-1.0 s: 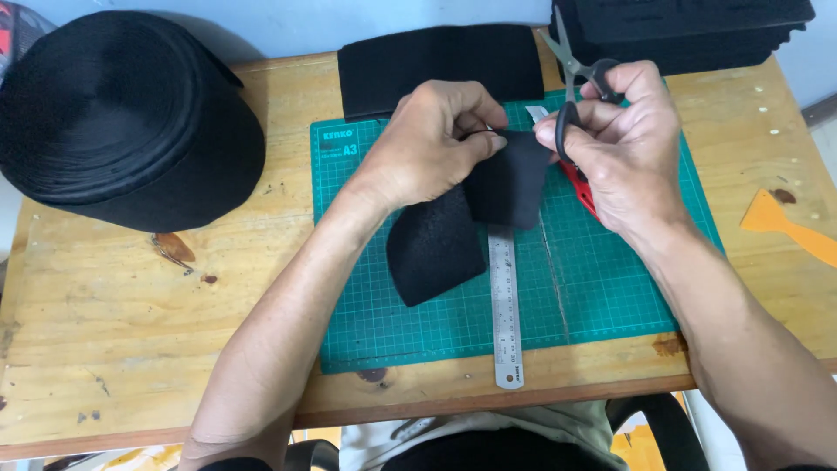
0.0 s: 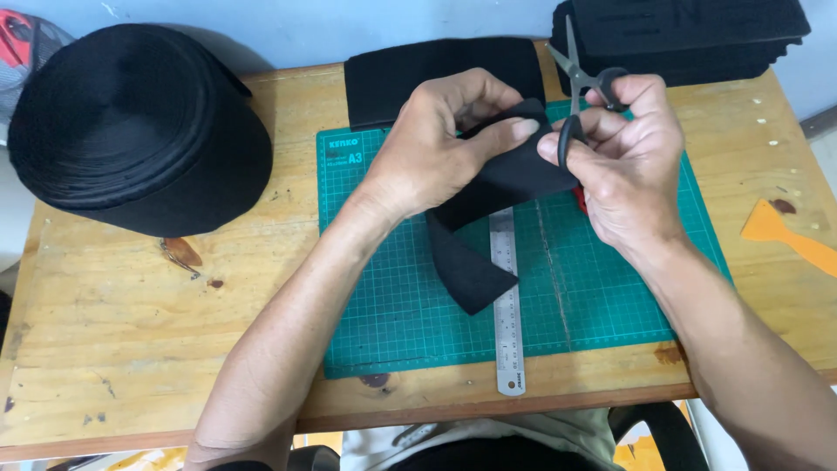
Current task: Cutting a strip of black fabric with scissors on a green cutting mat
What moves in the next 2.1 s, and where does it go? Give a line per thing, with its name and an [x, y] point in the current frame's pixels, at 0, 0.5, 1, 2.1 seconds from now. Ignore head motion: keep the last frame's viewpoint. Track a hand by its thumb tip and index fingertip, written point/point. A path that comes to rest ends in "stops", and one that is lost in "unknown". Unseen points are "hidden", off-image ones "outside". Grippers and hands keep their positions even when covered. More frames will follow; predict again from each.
black fabric strip: [477, 199] [462, 219] [478, 185] [417, 87]
black-handled scissors: [579, 86] [576, 92] [609, 71] [534, 184]
left hand: [532, 126]/[526, 119] [494, 71]/[485, 100] [511, 145]/[509, 134] [391, 10]/[385, 36]
right hand: [544, 145]/[600, 95] [543, 149]/[597, 103] [570, 120]/[615, 86] [527, 207]/[551, 195]

